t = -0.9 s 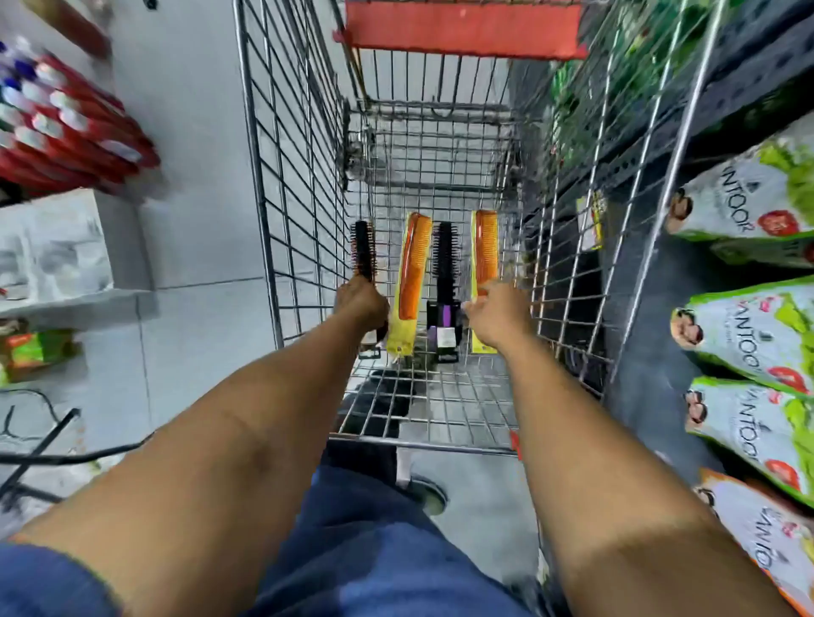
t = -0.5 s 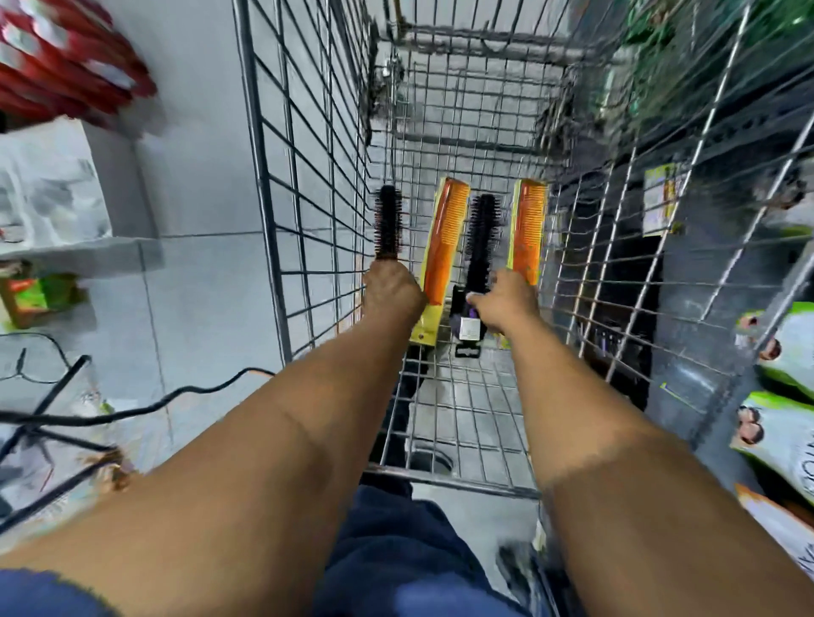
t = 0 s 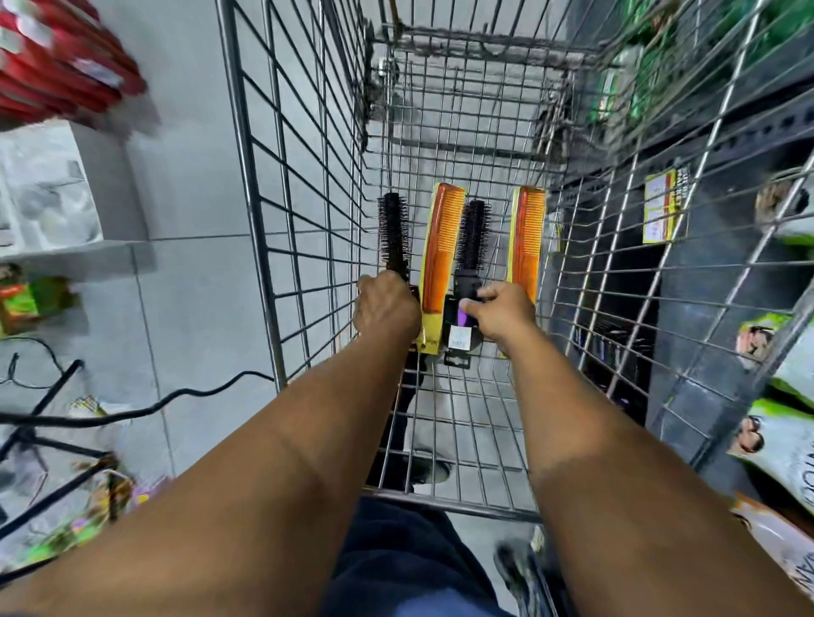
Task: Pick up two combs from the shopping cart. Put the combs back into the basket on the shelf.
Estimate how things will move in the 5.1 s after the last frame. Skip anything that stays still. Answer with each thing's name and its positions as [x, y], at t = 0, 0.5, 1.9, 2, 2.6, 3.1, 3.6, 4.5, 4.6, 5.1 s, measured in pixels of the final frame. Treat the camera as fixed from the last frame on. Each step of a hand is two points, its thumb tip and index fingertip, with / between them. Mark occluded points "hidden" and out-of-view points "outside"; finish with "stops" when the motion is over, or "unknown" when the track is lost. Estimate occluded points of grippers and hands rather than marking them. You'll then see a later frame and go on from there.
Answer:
black round brush with purple handle: [396, 265] [412, 268] [600, 496] outside hidden hidden hidden hidden hidden hidden
black round brush with purple handle: [467, 282] [472, 283] [763, 501] outside hidden hidden outside outside hidden hidden
left hand: [405, 300]/[394, 291] [409, 288]/[408, 287] [550, 476]/[580, 500] [676, 613]/[704, 594] unknown
right hand: [464, 301]/[477, 298] [486, 307]/[479, 296] [758, 516]/[756, 457] outside unknown

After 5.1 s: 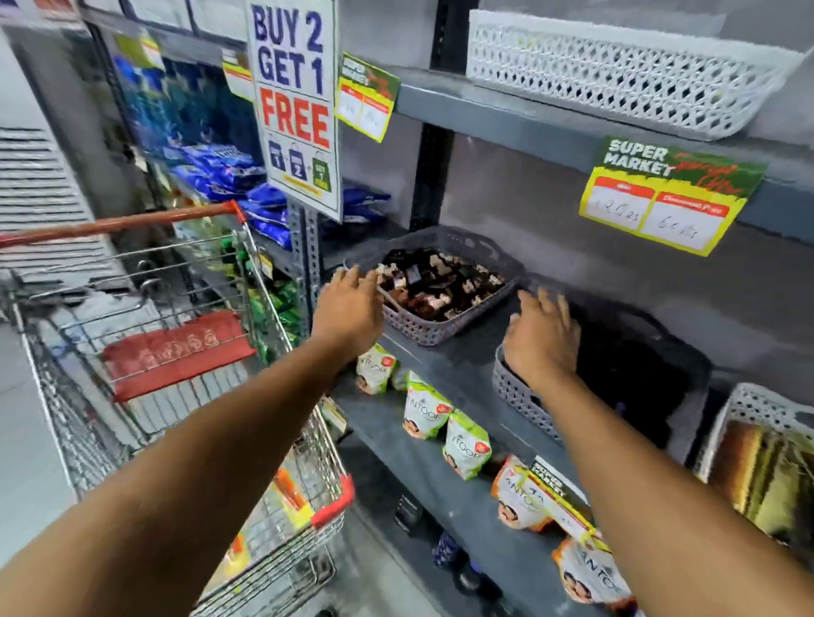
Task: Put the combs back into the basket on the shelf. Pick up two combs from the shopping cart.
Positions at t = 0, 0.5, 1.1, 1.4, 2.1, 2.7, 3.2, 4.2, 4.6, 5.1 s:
orange comb on yellow card: [237, 545] [237, 545] [237, 545] [226, 547] [214, 530] [193, 483] [349, 364] [585, 362] [584, 371] [584, 372]
orange comb on yellow card: [287, 492] [287, 492] [287, 492] [280, 495] [270, 488] [265, 435] [419, 364] [660, 392] [648, 397] [649, 397]
left hand: [377, 294]/[368, 275] [151, 374]/[137, 367] [208, 503]/[186, 519] [229, 538]/[205, 547] [216, 520]/[218, 521] [188, 488]/[195, 486] [351, 372]/[361, 367] [602, 361]/[589, 361] [592, 370]/[580, 357] [576, 372]/[574, 361]
right hand: [516, 319]/[522, 295] [295, 360]/[298, 340] [271, 465]/[278, 453] [275, 501]/[291, 480] [269, 483]/[273, 490] [267, 437]/[263, 449] [422, 374]/[413, 381] [667, 393]/[666, 394] [650, 414]/[660, 397] [647, 422]/[643, 411]

